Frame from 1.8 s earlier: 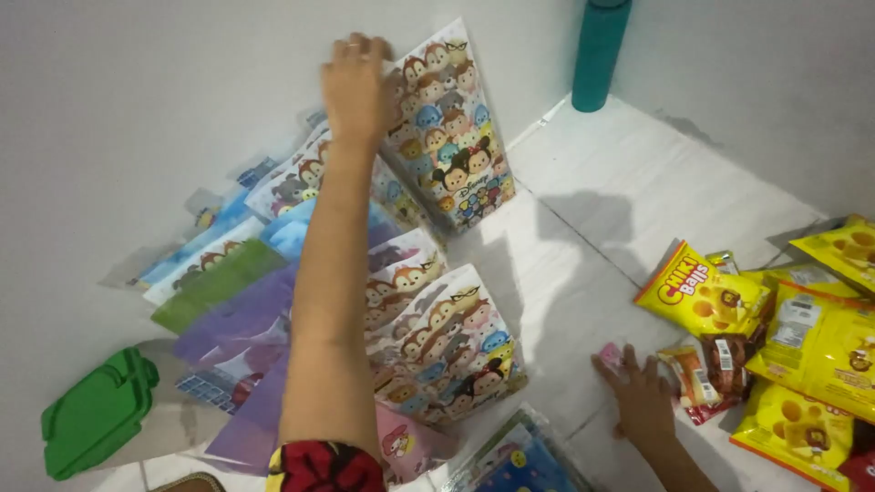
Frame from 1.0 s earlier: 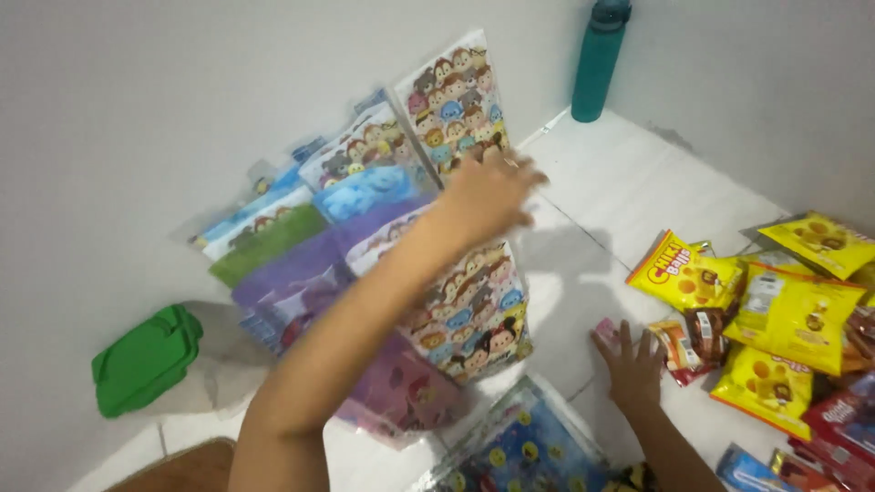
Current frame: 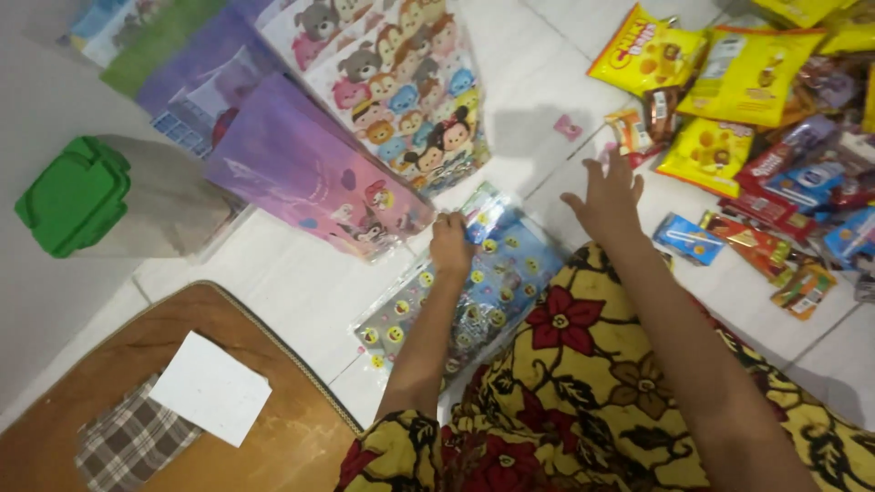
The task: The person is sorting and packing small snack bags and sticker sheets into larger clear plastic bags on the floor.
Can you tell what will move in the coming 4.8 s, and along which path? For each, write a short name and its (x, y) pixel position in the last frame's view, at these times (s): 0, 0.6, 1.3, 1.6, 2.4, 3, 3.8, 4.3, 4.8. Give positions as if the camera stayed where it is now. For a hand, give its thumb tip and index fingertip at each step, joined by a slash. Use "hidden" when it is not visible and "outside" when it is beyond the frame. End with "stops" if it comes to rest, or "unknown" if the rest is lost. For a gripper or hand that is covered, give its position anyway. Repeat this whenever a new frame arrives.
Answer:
clear smiley-face plastic bag: (472, 287) (460, 281) outside outside (810, 219) (802, 226) (803, 229) (794, 230) (795, 235)
left hand: (476, 247)/(461, 224) (445, 231)/(453, 233) outside (788, 286)/(818, 286) (732, 273)/(732, 269) (745, 283)/(740, 275) (705, 272)/(725, 278) (700, 274)/(728, 271) (699, 239)/(714, 217)
right hand: (563, 197)/(587, 164) (712, 304)/(724, 286) outside (874, 353)/outside (835, 352)/(855, 319) (791, 330)/(793, 329) (786, 314)/(805, 308) (775, 335)/(781, 310) (776, 344)/(794, 313)

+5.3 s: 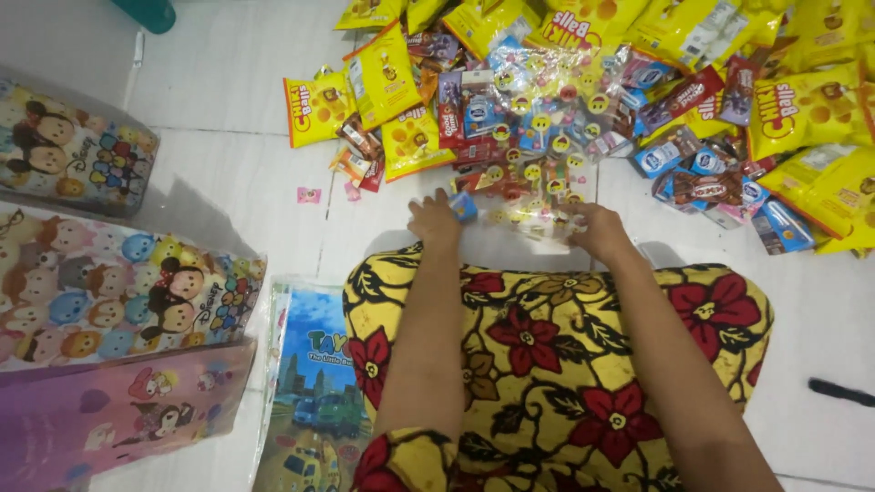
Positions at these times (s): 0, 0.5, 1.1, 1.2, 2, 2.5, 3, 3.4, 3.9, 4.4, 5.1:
clear smiley-face plastic bag: (550, 144) (543, 144) (540, 142) (540, 141) (529, 147) stops
small blue milk carton: (462, 206) (468, 154) (544, 203) (538, 206) (528, 215) (517, 215) stops
brown chocolate snack packet: (707, 189) (707, 189) (707, 189) (707, 189) (707, 189) (707, 189) (707, 189) (699, 181) (554, 190) (543, 223) (539, 209)
left hand: (452, 218)/(438, 193) (475, 148)/(468, 131) (542, 220)/(532, 186) (544, 223)/(533, 190) (494, 217)/(492, 205) (493, 214)/(497, 204) (508, 225)/(514, 199) (504, 209)/(517, 193) (507, 213)/(512, 189) (514, 214)/(519, 189) (529, 225)/(529, 195)
right hand: (570, 241)/(562, 208) (565, 246)/(557, 211) (563, 244)/(565, 215) (561, 244)/(561, 211) (575, 231)/(562, 200) (563, 215)/(557, 193) (674, 187)/(681, 198) (700, 178)/(701, 201) (588, 193)/(593, 181) (559, 212)/(559, 196) (546, 215)/(536, 188)

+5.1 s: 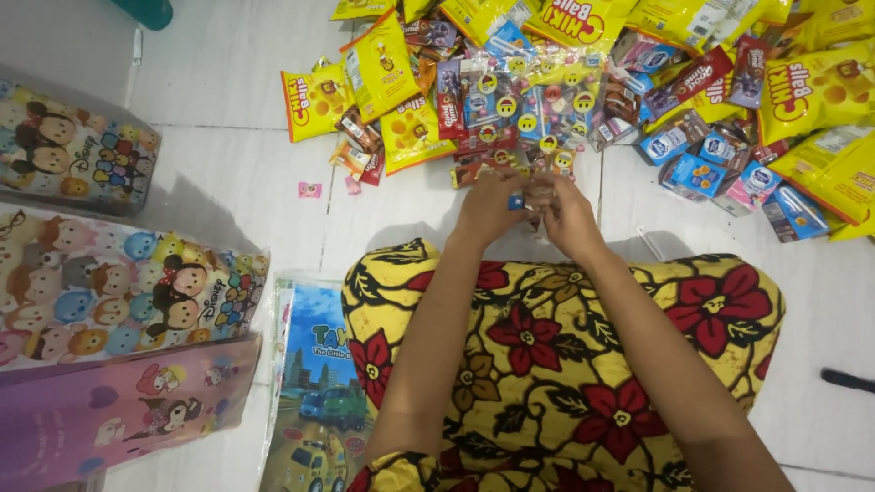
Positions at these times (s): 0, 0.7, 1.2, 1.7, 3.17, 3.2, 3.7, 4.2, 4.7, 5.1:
brown chocolate snack packet: (537, 200) (531, 212) stops
red and purple Good Time packet: (689, 83) (689, 83) (686, 79) (678, 93) (544, 202) stops
left hand: (530, 216)/(529, 185) (529, 217)/(529, 190) (530, 199)/(535, 181) (531, 191)/(533, 173) (501, 184)/(503, 171) (498, 182)/(501, 170) (468, 179)/(452, 174) (463, 186)/(451, 178) (454, 186)/(451, 181) (440, 191)/(442, 194)
right hand: (546, 205)/(535, 178) (607, 184)/(601, 170) (674, 117)/(696, 85) (668, 100)/(682, 81) (544, 211)/(552, 210) (544, 208)/(552, 208) (582, 185)/(594, 187) (589, 179)/(600, 181) (597, 182)/(608, 186) (591, 187)/(604, 189)

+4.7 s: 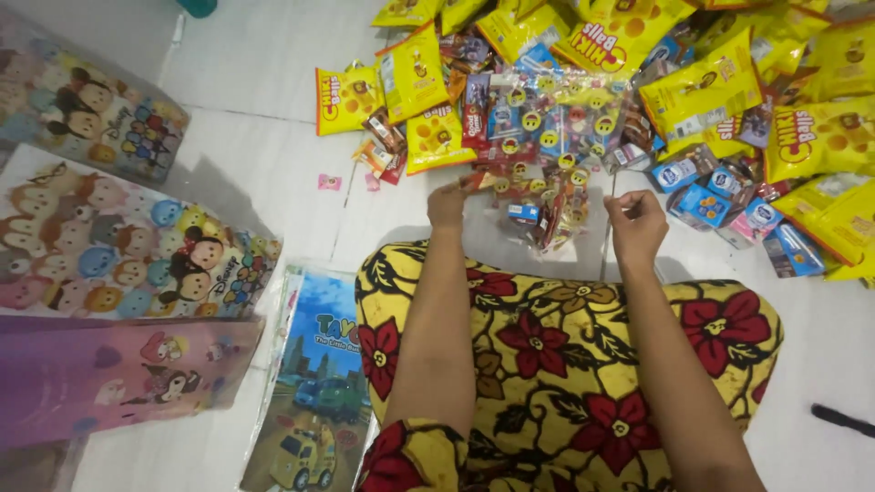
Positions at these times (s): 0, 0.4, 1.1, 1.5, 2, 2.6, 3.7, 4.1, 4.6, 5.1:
orange-red wafer bar: (495, 182) (491, 179) (466, 185) (456, 167) (557, 194) (560, 201) (564, 210) stops
left hand: (470, 192)/(467, 187) (454, 199)/(455, 202) (463, 188)/(444, 197) (483, 157)/(458, 159) (577, 203)/(560, 182) (566, 204)/(568, 192) (532, 137)/(532, 136) (531, 148)/(529, 136) (495, 159)/(475, 159) (489, 187)/(482, 188)
right hand: (609, 200)/(620, 204) (604, 202)/(616, 206) (605, 197)/(616, 202) (614, 203)/(624, 207) (623, 203)/(631, 210) (612, 192)/(615, 182) (641, 152)/(637, 152) (628, 165)/(620, 153) (604, 190)/(609, 187) (597, 188)/(596, 182)

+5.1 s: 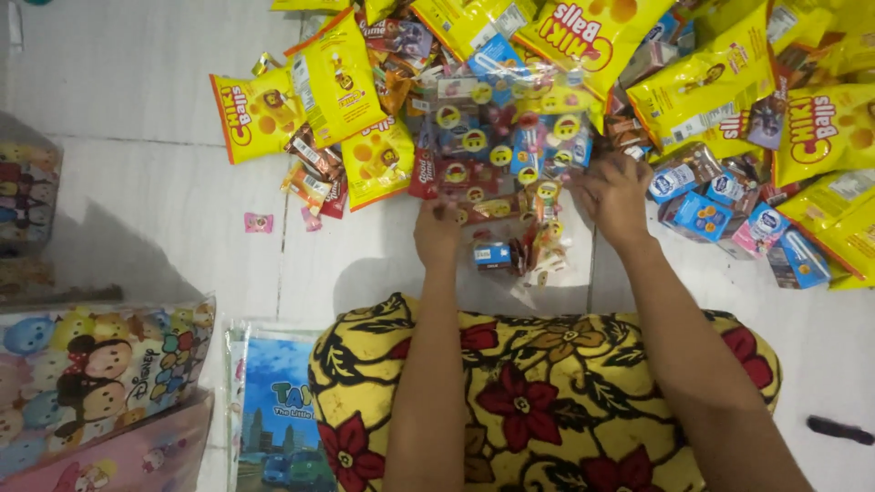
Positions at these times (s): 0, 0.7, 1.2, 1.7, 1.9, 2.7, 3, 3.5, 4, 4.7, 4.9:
small blue milk carton: (494, 256) (494, 256) (494, 256) (494, 256) (494, 256) (494, 256) (494, 256) (494, 256) (486, 241) stops
brown chocolate snack packet: (521, 254) (521, 254) (521, 254) (521, 254) (521, 254) (521, 254) (521, 254) (521, 254) (514, 240) stops
orange-red wafer bar: (543, 235) (543, 235) (543, 235) (543, 235) (543, 235) (537, 231) (543, 231) (537, 239) (539, 224) stops
left hand: (452, 204)/(444, 203) (441, 208)/(438, 205) (442, 205)/(438, 204) (439, 211)/(433, 206) (434, 215)/(424, 208) (442, 228)/(428, 216) (445, 224)/(433, 214) (444, 223)/(437, 214) (460, 239)/(463, 230) (447, 239)/(448, 239) (458, 247)/(449, 233)
right hand: (579, 193)/(577, 185) (557, 209)/(551, 206) (568, 196)/(593, 166) (591, 201)/(590, 193) (592, 207)/(598, 198) (555, 252)/(557, 239) (564, 251)/(562, 242) (559, 258)/(556, 235) (566, 253)/(565, 237) (574, 240)/(568, 235) (570, 240)/(569, 236)

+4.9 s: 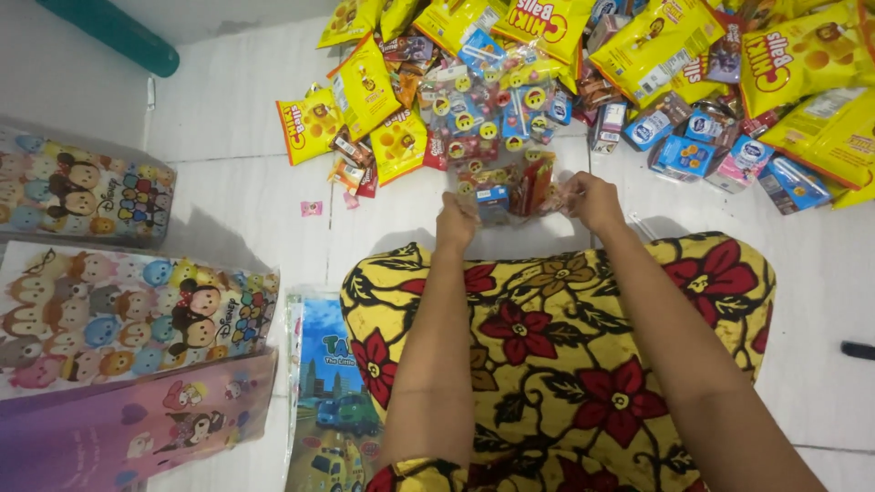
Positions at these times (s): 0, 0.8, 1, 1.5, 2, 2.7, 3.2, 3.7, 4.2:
clear smiley-face plastic bag: (499, 137) (520, 127) (523, 119) (507, 141) (504, 167) (509, 156) (565, 146) (514, 144) (504, 164)
small blue milk carton: (492, 198) (503, 175) (506, 157) (471, 188) (481, 224) (487, 212) (500, 199) (455, 195) (452, 211)
yellow Chiki Balls snack bag: (399, 148) (399, 148) (399, 148) (399, 148) (399, 148) (399, 148) (399, 148) (394, 143) (377, 164)
left hand: (470, 214)/(461, 204) (467, 175)/(464, 178) (463, 164)/(461, 167) (411, 148)/(422, 144) (410, 140)/(420, 136) (413, 140)/(399, 110) (445, 190)/(417, 166) (412, 161)/(417, 161) (401, 177)/(399, 181)
right hand: (567, 197)/(566, 193) (600, 147)/(604, 144) (615, 116)/(617, 109) (614, 76)/(614, 84) (632, 71)/(636, 76) (581, 139)/(631, 96) (573, 206)/(603, 160) (634, 117)/(694, 72) (622, 82)/(605, 99)

